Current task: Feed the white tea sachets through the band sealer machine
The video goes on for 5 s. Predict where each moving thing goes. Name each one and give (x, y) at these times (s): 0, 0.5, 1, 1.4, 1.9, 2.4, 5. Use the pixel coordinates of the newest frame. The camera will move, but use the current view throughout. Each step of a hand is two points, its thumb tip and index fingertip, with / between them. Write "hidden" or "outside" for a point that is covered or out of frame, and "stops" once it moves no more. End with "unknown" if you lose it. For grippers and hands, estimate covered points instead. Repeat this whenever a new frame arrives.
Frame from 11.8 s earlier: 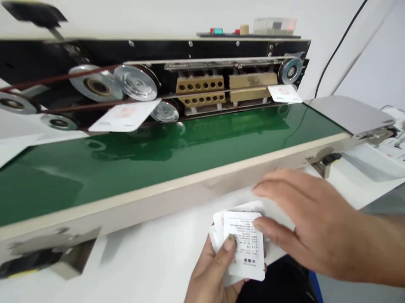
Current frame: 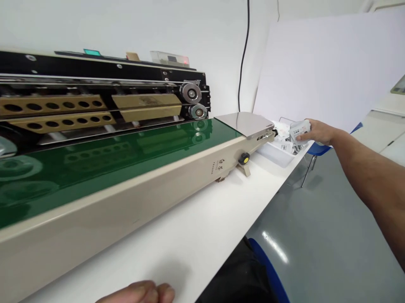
thick stack of white tea sachets: (300, 131) (308, 115) outside (137, 282) (136, 279) (130, 287) hidden
white tea sachet: hidden hidden hidden hidden (179, 238) (173, 250) (160, 218)
right hand: (295, 140)/(295, 130) (299, 126)/(292, 112) outside/(128, 246) (145, 282)/(159, 233) (191, 246)/(189, 246) (190, 244)/(189, 263) (153, 216)/(158, 186)

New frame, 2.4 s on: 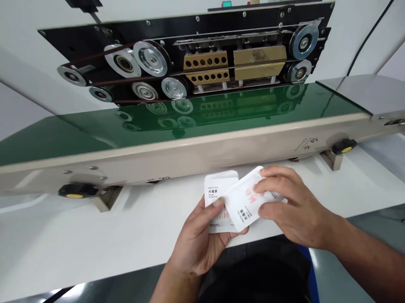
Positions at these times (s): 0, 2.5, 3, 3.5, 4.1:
white tea sachet: (249, 199) (253, 171) (328, 73) (304, 63) (304, 63)
right hand: (267, 204)/(263, 218) (257, 168)/(259, 144) (333, 64)/(344, 51) (313, 54)/(338, 20) (222, 205)/(231, 169)

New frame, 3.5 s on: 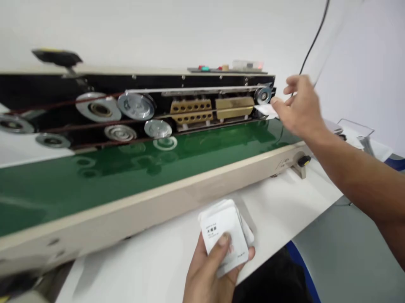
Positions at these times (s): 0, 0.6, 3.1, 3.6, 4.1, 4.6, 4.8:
thick stack of white tea sachets: (225, 236) (218, 232) (224, 233) (218, 230) (217, 225) (215, 228) (213, 228)
white tea sachet: hidden (224, 231) (255, 114) stops
white tea sachet: hidden hidden (226, 238) (223, 232) (229, 223) (231, 225) (232, 234)
left hand: (228, 226)/(220, 214) (206, 222)/(219, 209) (217, 221)/(217, 215) (204, 223)/(216, 210) (215, 220)/(219, 208) (213, 220)/(218, 206) (209, 222)/(216, 207)
right hand: (271, 106)/(280, 89) (227, 234)/(229, 196) (259, 143)/(263, 127) (221, 251)/(219, 209) (232, 235)/(231, 194) (235, 234)/(230, 198) (237, 237)/(231, 212)

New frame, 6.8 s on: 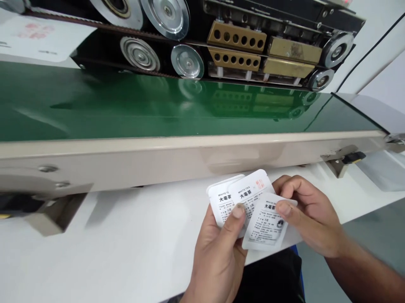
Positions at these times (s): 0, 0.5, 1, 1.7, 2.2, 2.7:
thick stack of white tea sachets: (237, 201) (237, 203) (240, 204) (242, 204) (233, 206) (240, 215)
white tea sachet: (269, 222) (265, 223) (268, 224) (270, 218) (258, 224) (278, 217)
left hand: (238, 198)/(231, 182) (243, 202)/(239, 184) (251, 205)/(242, 183) (229, 192)/(236, 180) (237, 196)/(238, 185) (239, 198)/(242, 186)
right hand: (275, 202)/(285, 206) (270, 202)/(279, 203) (267, 199)/(274, 197) (270, 193)/(277, 195) (261, 201)/(269, 204) (286, 203)/(298, 205)

